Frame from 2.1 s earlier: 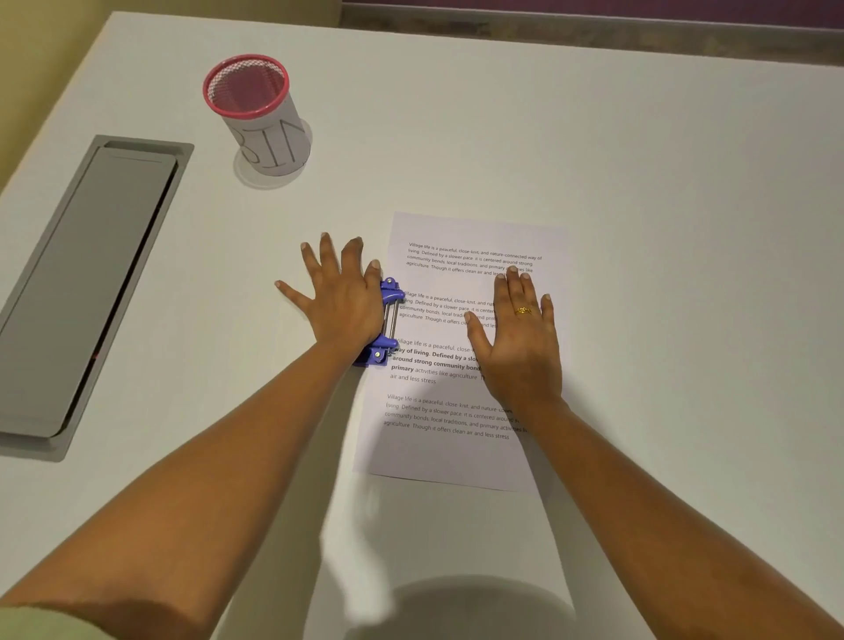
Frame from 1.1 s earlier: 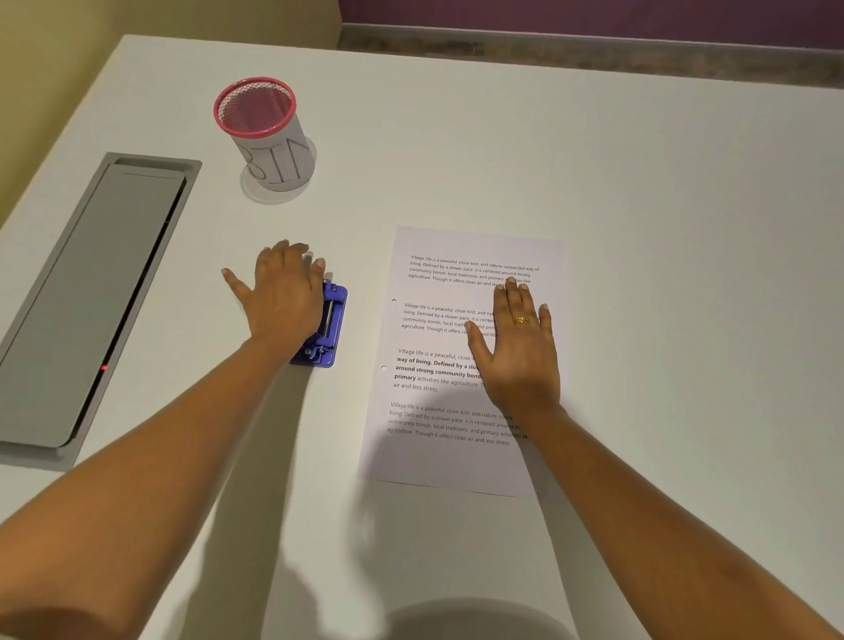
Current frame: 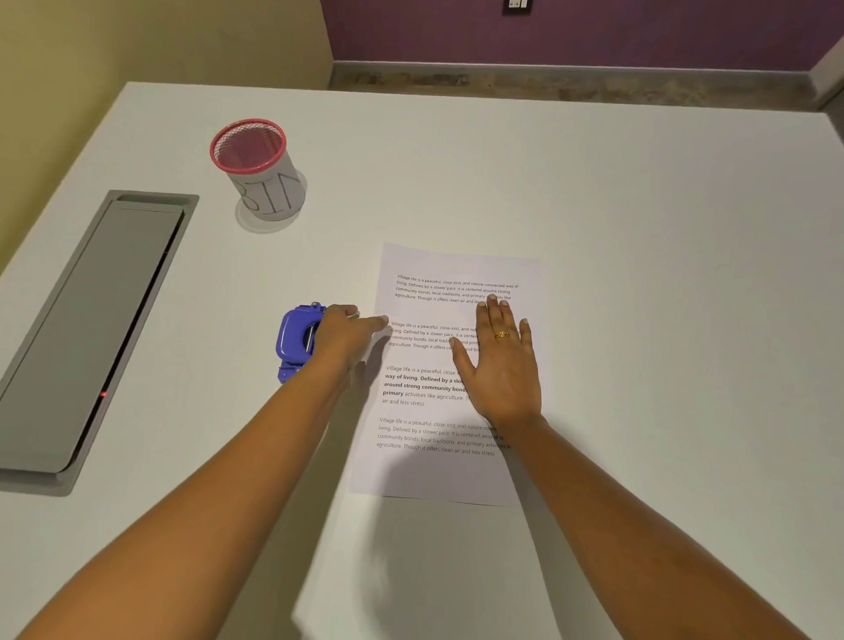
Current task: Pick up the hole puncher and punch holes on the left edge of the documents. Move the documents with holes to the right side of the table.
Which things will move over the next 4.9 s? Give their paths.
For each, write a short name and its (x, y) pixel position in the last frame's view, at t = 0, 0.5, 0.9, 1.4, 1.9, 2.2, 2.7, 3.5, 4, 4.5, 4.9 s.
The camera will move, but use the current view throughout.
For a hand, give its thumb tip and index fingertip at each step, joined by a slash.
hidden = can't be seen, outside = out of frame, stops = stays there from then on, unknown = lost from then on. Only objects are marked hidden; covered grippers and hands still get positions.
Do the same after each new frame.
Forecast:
printed white documents: (450, 373) (448, 371) (448, 370) (464, 366) (483, 378) (502, 356) (516, 358) (531, 295) (662, 241) (764, 212) (776, 209)
left hand: (384, 316)/(357, 309) (385, 347)/(370, 353) (381, 355)/(384, 365) (382, 361)/(389, 354) (375, 390)/(379, 380) (375, 392)/(380, 366) (396, 417)/(399, 395) (422, 399)/(422, 388) (565, 334)/(570, 331) (680, 280)/(697, 277) (703, 257)/(718, 259)
right hand: (457, 337)/(485, 301) (457, 337)/(483, 300) (458, 337)/(483, 300) (535, 369)/(558, 340) (582, 398)/(582, 383) (613, 403)/(620, 400) (606, 437)/(599, 411) (629, 414)/(618, 411) (767, 348)/(767, 331) outside outside

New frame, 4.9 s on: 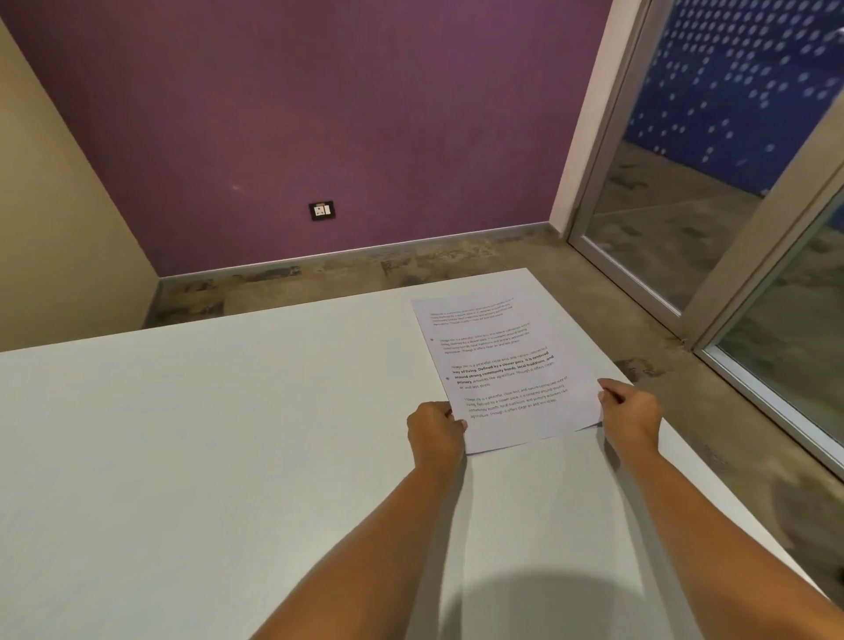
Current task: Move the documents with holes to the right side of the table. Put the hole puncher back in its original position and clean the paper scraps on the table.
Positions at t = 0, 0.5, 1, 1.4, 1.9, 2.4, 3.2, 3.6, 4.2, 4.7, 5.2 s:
printed white documents: (501, 362) (499, 348) stops
left hand: (456, 427)/(466, 428) (469, 408)/(462, 410) (473, 421)/(453, 404) (468, 502)/(443, 457) outside outside outside outside outside outside outside
right hand: (609, 395)/(604, 384) (584, 374)/(596, 363) (582, 388)/(622, 376) (570, 459)/(608, 438) outside/(463, 612) outside outside outside outside outside outside

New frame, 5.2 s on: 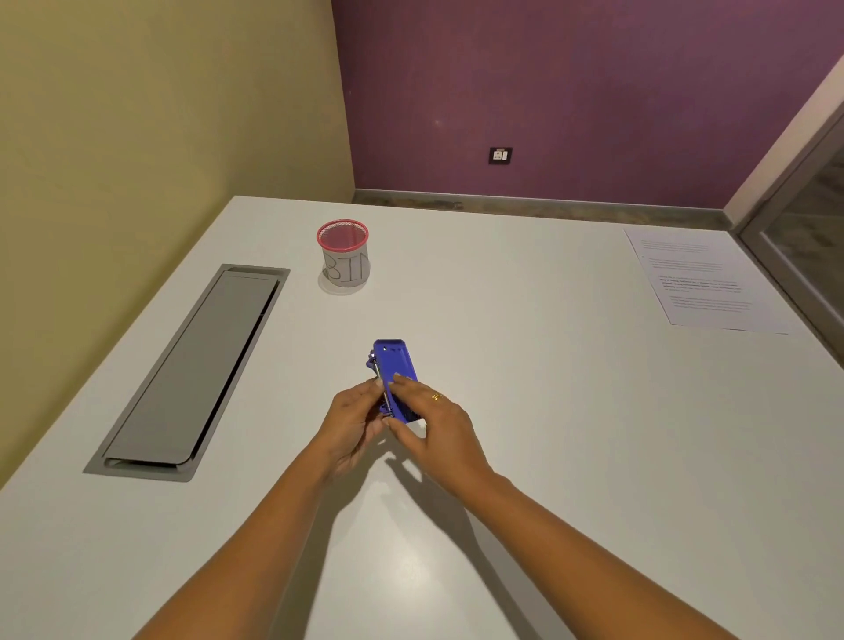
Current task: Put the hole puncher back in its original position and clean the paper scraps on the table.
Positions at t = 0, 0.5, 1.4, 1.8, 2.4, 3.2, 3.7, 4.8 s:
blue hole puncher: (394, 377) (390, 382) (330, 372) (291, 366) (283, 359) (273, 372) stops
tiny paper scrap: (391, 397) (391, 397) (391, 397) (391, 397) (391, 397) (391, 397) (389, 397) (388, 357)
left hand: (383, 378)/(406, 383) (377, 384)/(401, 377) (336, 369)/(318, 370) (298, 364)/(273, 363) (289, 362)/(258, 361) (346, 383)/(327, 360) stops
right hand: (386, 415)/(387, 377) (427, 400)/(409, 372) (441, 417)/(429, 393) (451, 431)/(445, 401) (450, 424)/(442, 400) (393, 403)/(392, 393) (400, 393)/(391, 401) (398, 360)/(394, 363)

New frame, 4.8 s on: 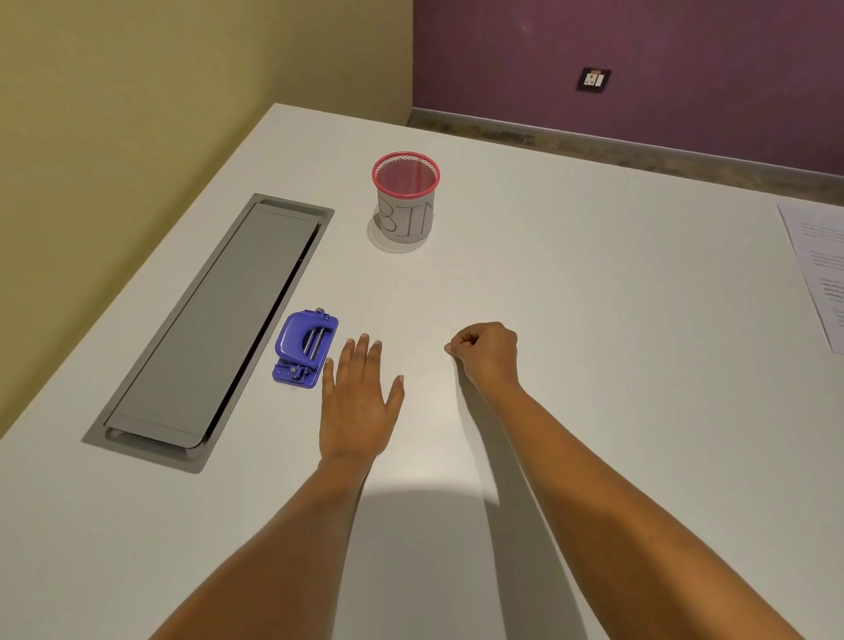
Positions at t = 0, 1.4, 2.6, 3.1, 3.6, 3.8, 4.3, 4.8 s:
tiny paper scrap: (448, 348) (475, 354) (415, 150) hidden hidden hidden hidden hidden
tiny paper scrap: (465, 358) (465, 358) (465, 358) (465, 358) (465, 358) (465, 358) (465, 358) (489, 343)
left hand: (394, 374)/(372, 341) (393, 372)/(373, 341) (404, 297)/(384, 271) (404, 298)/(384, 271) (403, 304)/(384, 275) (404, 329)/(390, 295) (409, 395)/(396, 353) (409, 396)/(397, 355)
right hand: (458, 350)/(454, 353) (480, 351)/(477, 345) (422, 149)/(413, 147) (422, 152)/(411, 154) (428, 249)/(416, 230) (425, 341)/(430, 308) (462, 383)/(459, 358) (489, 345)/(489, 339)

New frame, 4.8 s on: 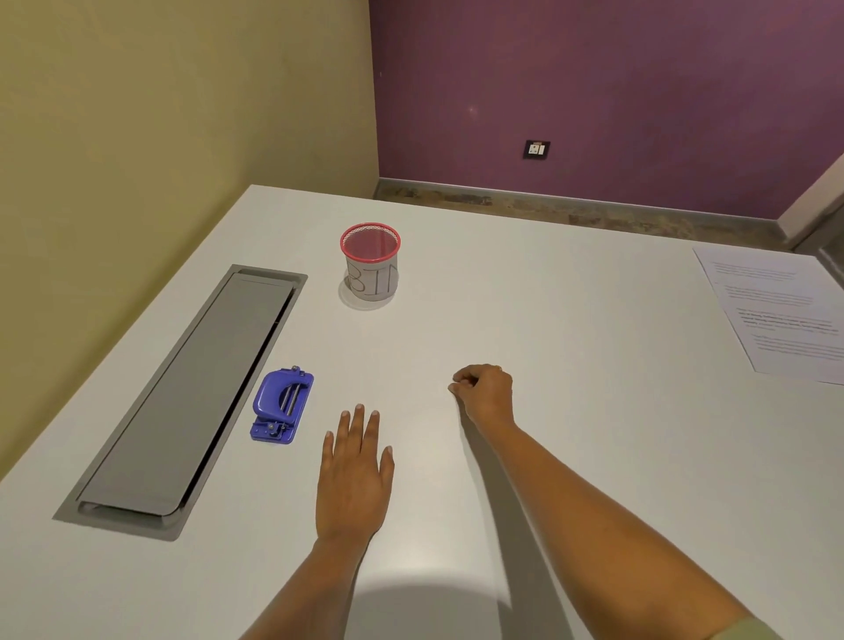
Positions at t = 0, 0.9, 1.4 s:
tiny paper scrap: (451, 385) (397, 271) (372, 237)
right hand: (456, 389)/(455, 383) (412, 272)/(398, 276) (378, 232)/(375, 232)

